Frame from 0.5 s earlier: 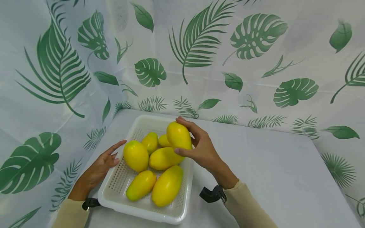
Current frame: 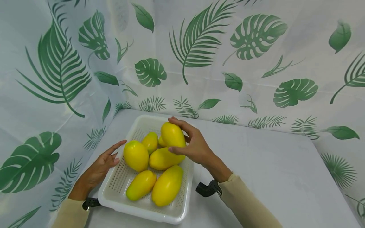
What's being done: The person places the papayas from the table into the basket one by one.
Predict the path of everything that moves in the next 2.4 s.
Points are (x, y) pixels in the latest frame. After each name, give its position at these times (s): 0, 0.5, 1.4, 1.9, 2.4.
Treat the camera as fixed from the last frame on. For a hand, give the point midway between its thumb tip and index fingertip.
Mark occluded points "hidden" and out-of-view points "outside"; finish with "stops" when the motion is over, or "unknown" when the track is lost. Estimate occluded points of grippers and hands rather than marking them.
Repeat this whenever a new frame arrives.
yellow papaya: (173, 136) (168, 135) (159, 138) stops
right hand: (175, 133) (170, 132) (173, 131) (180, 133) (184, 135)

